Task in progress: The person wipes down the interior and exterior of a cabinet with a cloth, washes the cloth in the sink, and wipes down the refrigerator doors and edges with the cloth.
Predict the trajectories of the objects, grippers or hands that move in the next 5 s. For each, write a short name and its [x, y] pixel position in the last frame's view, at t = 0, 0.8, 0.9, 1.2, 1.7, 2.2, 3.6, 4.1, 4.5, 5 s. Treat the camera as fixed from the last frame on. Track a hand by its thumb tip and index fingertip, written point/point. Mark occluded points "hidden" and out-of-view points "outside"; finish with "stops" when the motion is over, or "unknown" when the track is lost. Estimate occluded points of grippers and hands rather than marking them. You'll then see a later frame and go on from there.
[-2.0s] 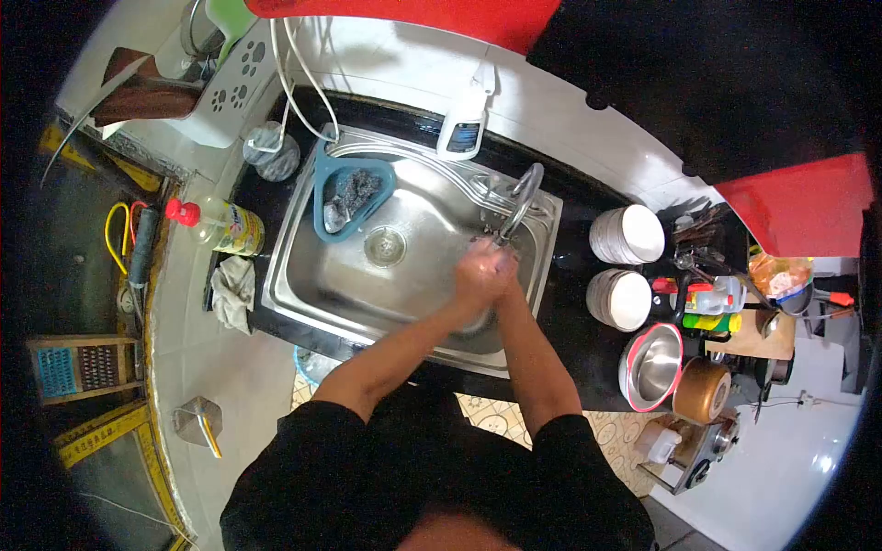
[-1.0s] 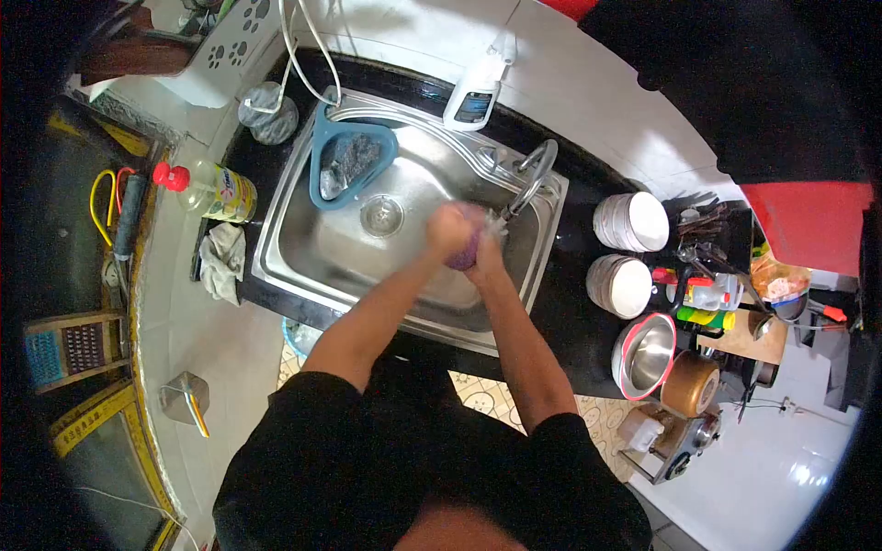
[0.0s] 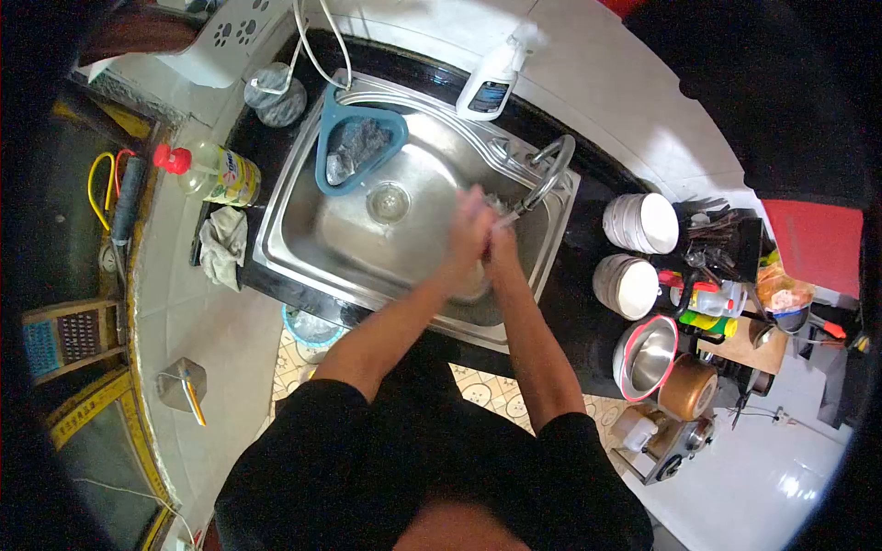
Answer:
purple cleaning cloth: hidden [497, 221] [496, 221] [489, 227] [470, 224] [454, 231] [482, 237] [486, 213] [492, 231] [490, 221]
left hand: [487, 212]/[487, 203] [511, 227]/[504, 208] [508, 224]/[501, 208] [494, 211]/[490, 207] [463, 184]/[449, 198] [426, 237]/[425, 210] [469, 233]/[485, 217] [473, 214]/[467, 197] [507, 218]/[509, 208] [480, 236]/[495, 208]
right hand: [494, 206]/[485, 212] [476, 256]/[476, 246] [476, 249]/[479, 244] [473, 234]/[478, 226] [501, 225]/[498, 227] [498, 228]/[498, 222] [474, 252]/[474, 237] [478, 229]/[479, 223] [477, 249]/[478, 250] [488, 237]/[490, 234]

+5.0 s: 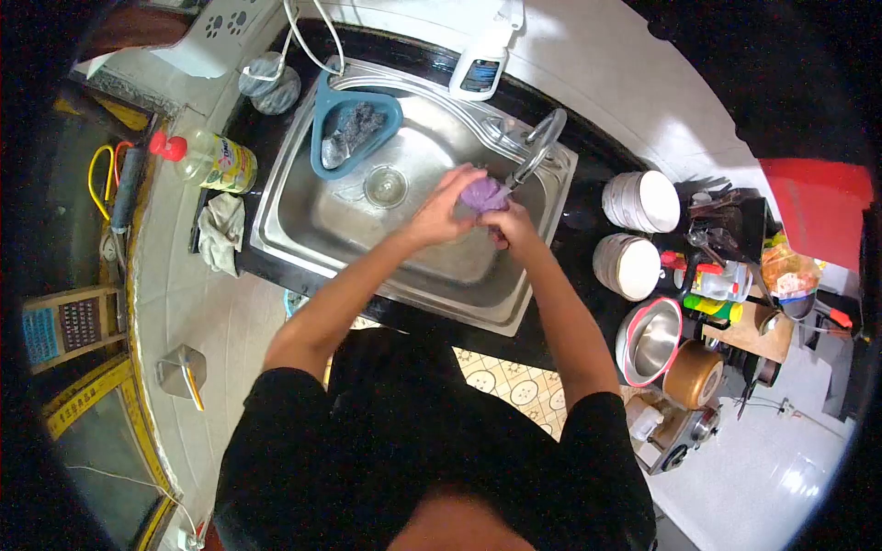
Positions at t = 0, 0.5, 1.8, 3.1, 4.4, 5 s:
purple cleaning cloth: [484, 198] [479, 216] [473, 231] [448, 219] [552, 430] outside
left hand: [473, 213]/[488, 184] [467, 212]/[469, 204] [448, 215]/[445, 185] [452, 166]/[473, 171] [579, 407]/[565, 402] [541, 535]/[547, 528]
right hand: [483, 215]/[485, 212] [469, 219]/[471, 205] [471, 234]/[455, 227] [433, 236]/[438, 238] [555, 453]/[552, 428] outside

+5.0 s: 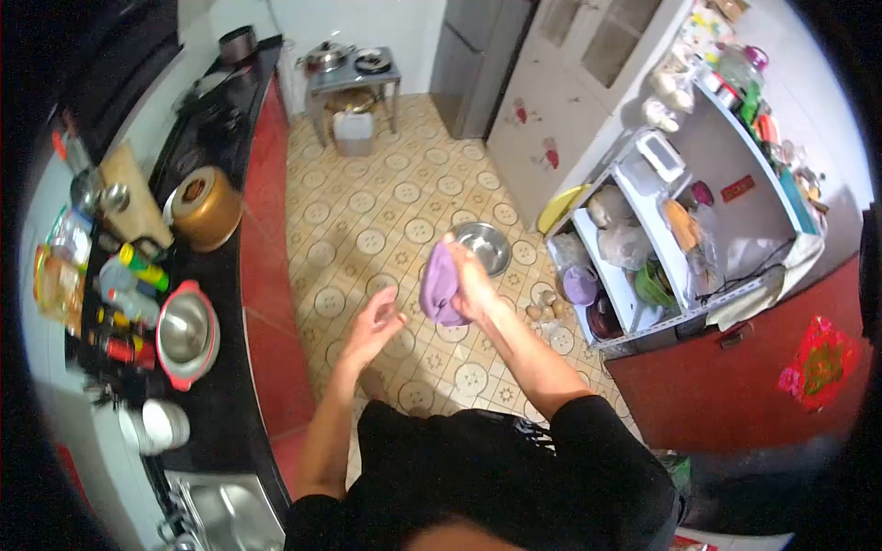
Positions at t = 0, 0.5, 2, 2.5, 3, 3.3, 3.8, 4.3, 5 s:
purple cleaning cloth: [442, 285] [360, 210] [431, 29] [465, 18] [502, 8] outside outside outside outside
left hand: [404, 315]/[398, 301] [345, 200]/[346, 190] [423, 30]/[432, 31] [461, 19]/[464, 17] [469, 5]/[471, 2] outside outside outside outside
right hand: [445, 238]/[435, 250] [378, 218]/[375, 186] [426, 26]/[427, 29] [464, 19]/[464, 20] [497, 8]/[497, 2] [486, 1]/outside outside outside outside

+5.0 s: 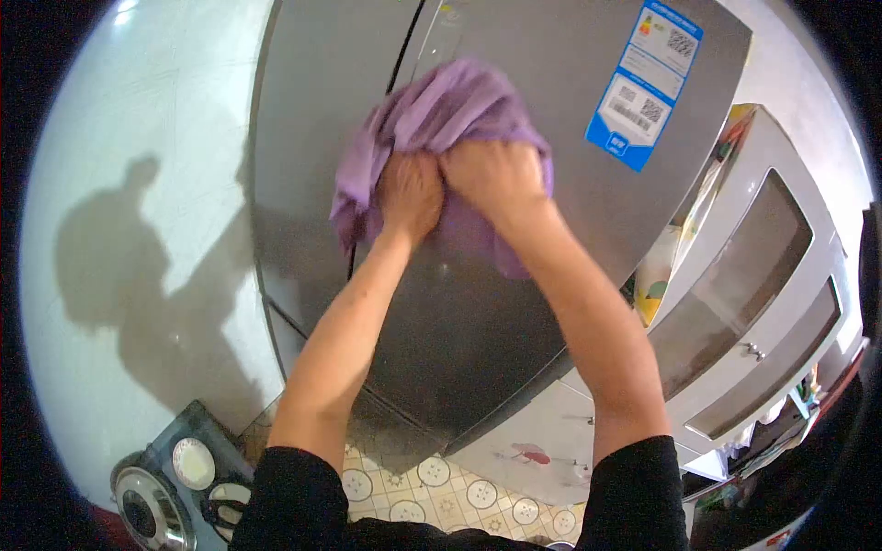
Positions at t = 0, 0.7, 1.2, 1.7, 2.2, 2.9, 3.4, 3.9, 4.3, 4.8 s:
purple cleaning cloth: [444, 145] [496, 316] [490, 344] [524, 374] [432, 304] [459, 285] [444, 362] [446, 317] [440, 250] [435, 384]
left hand: [430, 166]/[427, 164] [494, 333]/[494, 306] [515, 336]/[524, 313] unknown
right hand: [459, 159]/[467, 161] [516, 343]/[517, 315] [541, 351]/[540, 335] [525, 419]/[519, 406] [496, 543]/[483, 548] [481, 544]/[480, 544] [485, 550]/[483, 550] outside outside [531, 482]/[527, 477]

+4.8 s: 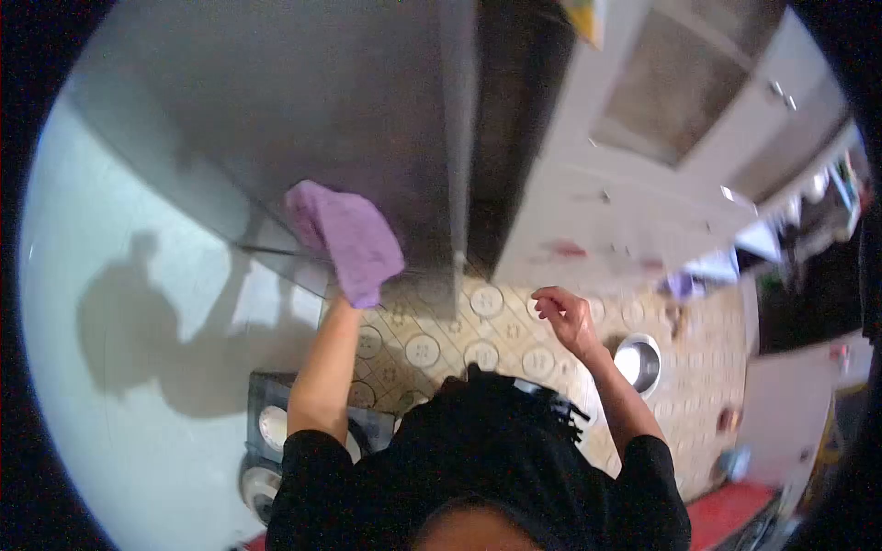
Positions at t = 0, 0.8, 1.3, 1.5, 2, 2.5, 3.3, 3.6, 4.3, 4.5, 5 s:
purple cleaning cloth: [347, 238] [195, 155] [144, 118] [109, 82] hidden hidden [127, 174] [201, 173] [237, 183] [213, 151] [368, 201]
left hand: [381, 183]/[368, 152] [174, 126]/[167, 121] [151, 72]/[148, 63] [97, 61]/[101, 58] unknown
right hand: [543, 301]/[536, 296] [351, 176]/[317, 164] [311, 156]/[284, 142] [302, 144]/[282, 131] [304, 141]/[287, 132] [312, 144]/[294, 132] [303, 154]/[288, 134] [307, 147]/[286, 135] [215, 220]/[190, 211] [196, 222]/[175, 212] [347, 235]/[325, 229]

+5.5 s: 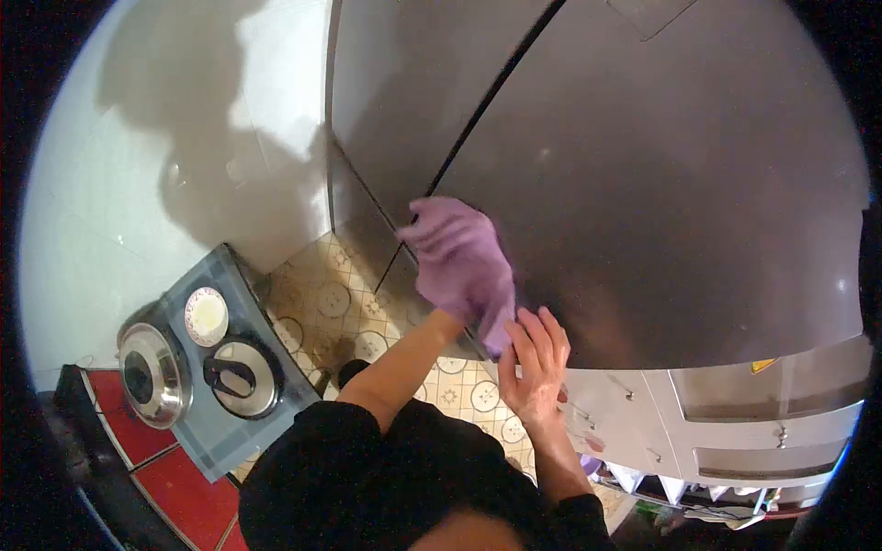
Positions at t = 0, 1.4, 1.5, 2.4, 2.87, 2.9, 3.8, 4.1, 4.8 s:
purple cleaning cloth: [462, 264] [438, 323] [457, 320] [462, 286] [389, 243] [385, 235] [411, 314] [449, 355] [344, 209]
left hand: [487, 269]/[490, 259] [474, 335]/[477, 309] [485, 333]/[486, 310] [416, 365]/[418, 338] [384, 348]/[386, 335] [379, 345]/[382, 333] [344, 353]/[346, 346] [359, 368]/[362, 361] [375, 253]/[364, 239]
right hand: [516, 348]/[513, 325] [473, 308]/[452, 289] [489, 296]/[474, 274] [453, 269]/[464, 242] [372, 210]/[370, 188] [368, 203]/[366, 181] [396, 293]/[388, 300] [433, 336]/[424, 330] [335, 210]/[333, 191]

